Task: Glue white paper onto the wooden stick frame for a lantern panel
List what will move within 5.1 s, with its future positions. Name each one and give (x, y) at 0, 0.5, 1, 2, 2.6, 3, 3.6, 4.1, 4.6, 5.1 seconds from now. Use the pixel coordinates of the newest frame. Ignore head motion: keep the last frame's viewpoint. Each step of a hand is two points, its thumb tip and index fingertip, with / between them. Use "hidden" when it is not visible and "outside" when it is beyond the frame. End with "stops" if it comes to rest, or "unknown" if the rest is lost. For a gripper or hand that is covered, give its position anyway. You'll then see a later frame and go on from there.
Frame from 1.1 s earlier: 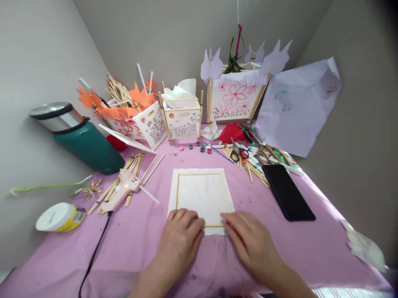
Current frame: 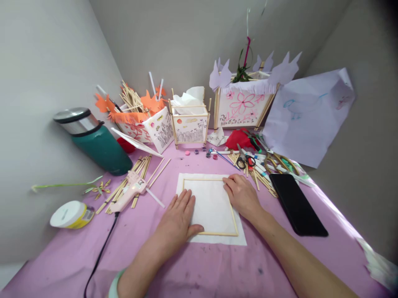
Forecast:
pink hot glue gun: (131, 188) (131, 188) (131, 188) (241, 221) (237, 214) (210, 207) (204, 207) (204, 206) (205, 207) (210, 208)
left hand: (201, 227)/(196, 198) (191, 203)/(188, 184) (124, 203)/(121, 199) (225, 255)/(228, 236) (179, 214)/(179, 217) (178, 212)/(177, 217) (177, 213)/(177, 217) (178, 212)/(177, 217) (178, 213)/(177, 217) (180, 212)/(177, 214)
right hand: (226, 184)/(223, 182) (226, 183)/(223, 178) (237, 182)/(239, 192) (230, 267)/(223, 239) (230, 217)/(218, 216) (204, 209)/(197, 213) (198, 207)/(192, 214) (198, 206)/(194, 213) (200, 206)/(194, 211) (206, 209)/(198, 212)

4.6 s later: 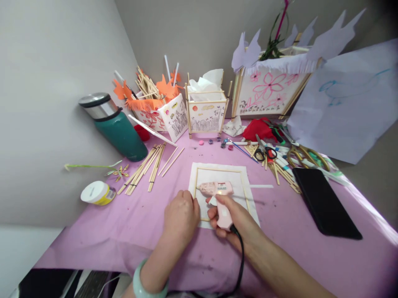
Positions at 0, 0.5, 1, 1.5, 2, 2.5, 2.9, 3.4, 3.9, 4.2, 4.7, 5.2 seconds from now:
pink hot glue gun: (221, 195) (227, 197) (239, 206) (261, 217) (291, 253) (253, 245) (224, 233) (218, 231) (217, 231) (224, 233) (235, 237) (263, 248)
left hand: (192, 199)/(191, 203) (194, 199)/(191, 200) (194, 200)/(196, 198) (194, 201)/(196, 196) (193, 215)/(195, 214) (190, 221)/(192, 221) (189, 226)/(192, 225) stops
right hand: (215, 195)/(209, 199) (222, 197)/(214, 200) (231, 207)/(221, 211) (253, 217)/(250, 245) (279, 257)/(288, 296) (246, 254)/(255, 287) (220, 241)/(229, 278) (215, 238)/(223, 276) (214, 240)/(222, 278) (219, 239)/(226, 276) (230, 243)/(236, 278) (254, 251)/outside

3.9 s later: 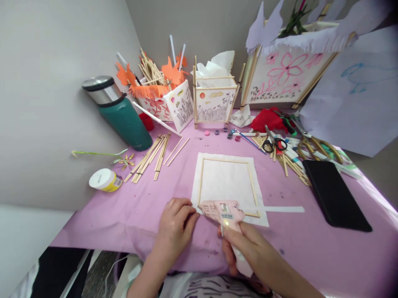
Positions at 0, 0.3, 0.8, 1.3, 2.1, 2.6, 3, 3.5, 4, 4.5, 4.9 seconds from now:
pink hot glue gun: (226, 219) (233, 220) (243, 224) (271, 235) (312, 250) (317, 252) (311, 254) (192, 171) (152, 165) stops
left hand: (196, 212)/(198, 212) (196, 212)/(197, 212) (195, 213)/(198, 212) (196, 212)/(197, 212) (197, 213)/(197, 212) (197, 213)/(197, 211) (200, 218)/(204, 217) (193, 203)/(191, 195) (151, 179)/(146, 181) (222, 218)/(224, 212) (221, 210)/(223, 211)
right hand: (222, 226)/(230, 261) (226, 226)/(234, 260) (238, 230)/(243, 262) (262, 238)/(272, 283) (298, 249)/outside (303, 251)/outside (293, 250)/(290, 289) (240, 220)/(229, 201) (260, 226)/(252, 226) (250, 218)/(248, 222) (250, 210)/(248, 215)

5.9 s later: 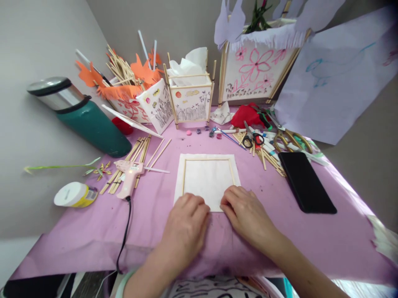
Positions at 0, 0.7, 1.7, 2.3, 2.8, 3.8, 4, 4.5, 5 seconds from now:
left hand: (206, 213)/(211, 211) (218, 224)/(221, 210) (208, 224)/(216, 207) (177, 211)/(180, 212) (177, 207)/(179, 210) (176, 205)/(179, 204) (167, 202)/(171, 202) (192, 215)/(198, 211) (193, 214)/(199, 212)
right hand: (225, 202)/(225, 209) (254, 215)/(253, 211) (238, 215)/(231, 211) (193, 209)/(188, 208) (190, 204)/(190, 207) (189, 212)/(185, 215) (203, 212)/(194, 208) (228, 211)/(223, 213) (232, 213)/(227, 212)

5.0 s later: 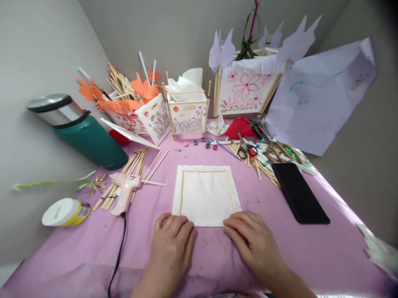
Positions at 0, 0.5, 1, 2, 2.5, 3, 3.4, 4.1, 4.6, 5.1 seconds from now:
white paper panel with wooden stick frame: (206, 195) (205, 194) (205, 194) (206, 195) (206, 195) (207, 198) (209, 200) (198, 194) (197, 193) (205, 191)
left hand: (192, 230)/(198, 227) (207, 231)/(205, 205) (202, 205)/(198, 184) (180, 165)/(181, 167) (177, 166)/(179, 164) (170, 217)/(170, 219) (165, 200)/(167, 203) (190, 154)/(191, 153) (183, 171)/(180, 166) (193, 161)/(196, 161)
right hand: (231, 227)/(226, 227) (209, 247)/(210, 210) (201, 208)/(204, 184) (228, 167)/(227, 169) (230, 163)/(226, 162) (211, 166)/(211, 168) (223, 168)/(220, 171) (242, 219)/(239, 218) (237, 205)/(238, 207) (245, 222)/(241, 227)

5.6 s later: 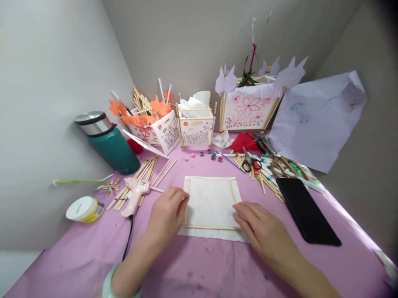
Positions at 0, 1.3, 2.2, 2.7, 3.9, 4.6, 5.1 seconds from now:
left hand: (185, 198)/(189, 198) (199, 229)/(201, 232) (189, 233)/(192, 232) (179, 237)/(185, 237) (180, 235)/(184, 237) (178, 235)/(184, 234) (180, 223)/(185, 223)
right hand: (239, 217)/(233, 209) (213, 236)/(214, 243) (216, 240)/(213, 245) (198, 206)/(189, 204) stops

